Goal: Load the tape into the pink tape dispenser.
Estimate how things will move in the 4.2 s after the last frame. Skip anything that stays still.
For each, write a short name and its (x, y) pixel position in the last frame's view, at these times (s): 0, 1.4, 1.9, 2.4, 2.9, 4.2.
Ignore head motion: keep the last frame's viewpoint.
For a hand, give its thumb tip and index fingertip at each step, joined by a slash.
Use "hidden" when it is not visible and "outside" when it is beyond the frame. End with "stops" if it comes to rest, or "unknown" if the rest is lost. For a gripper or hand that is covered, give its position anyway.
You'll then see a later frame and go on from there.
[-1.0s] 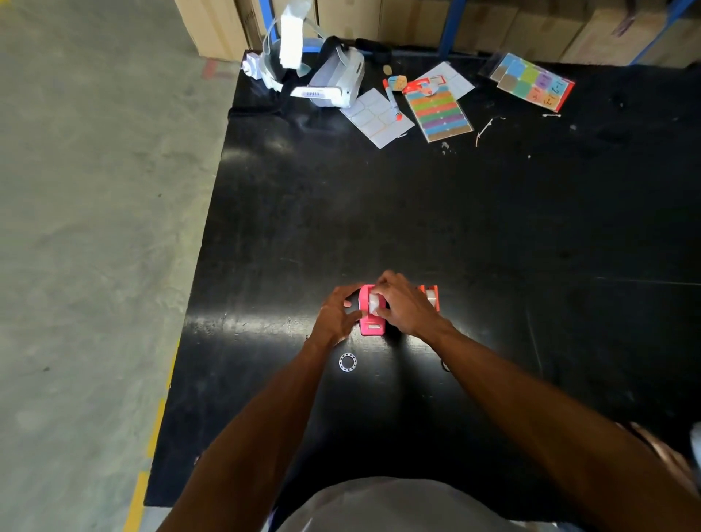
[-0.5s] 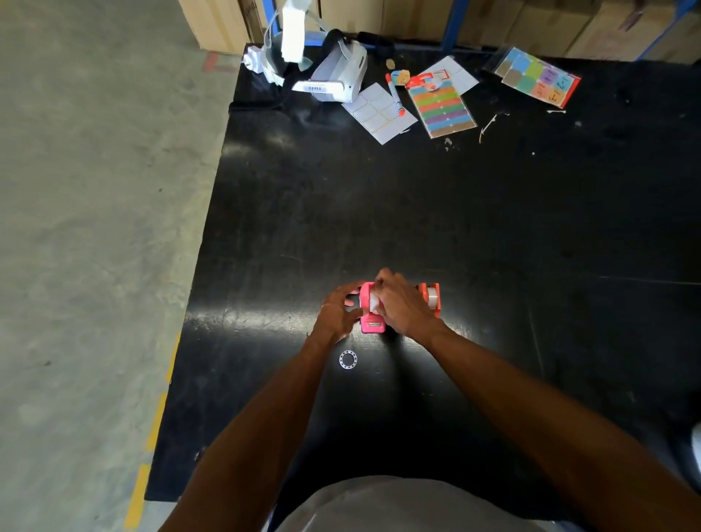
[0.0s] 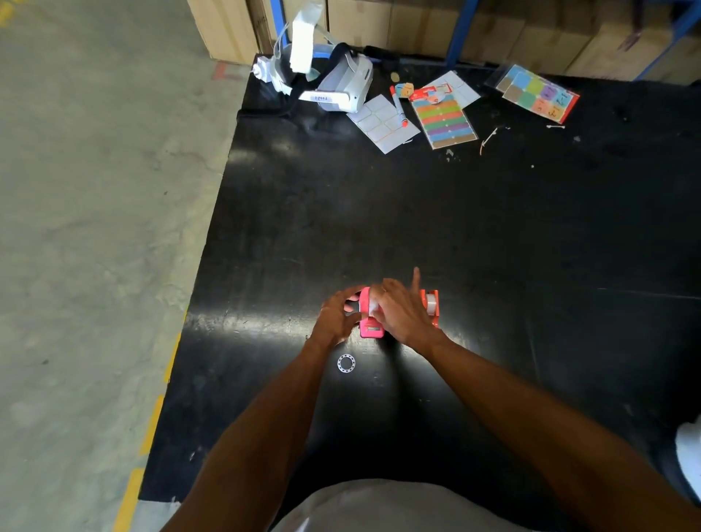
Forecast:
small white tape core ring: (346, 363) (346, 363) (346, 363) (346, 363) (347, 360) (312, 312)
small tape core ring: (448, 368) (448, 368) (448, 368) (448, 368) (451, 370) (337, 314)
left hand: (367, 317)/(363, 292) (366, 317)/(367, 291) (367, 317)/(366, 291) (365, 321)/(356, 289) (363, 374)/(350, 348) (307, 318)/(312, 304)
right hand: (372, 310)/(372, 292) (382, 326)/(380, 326) (380, 332)/(373, 327) (394, 367)/(392, 369) (450, 379)/(456, 363) (341, 312)/(338, 304)

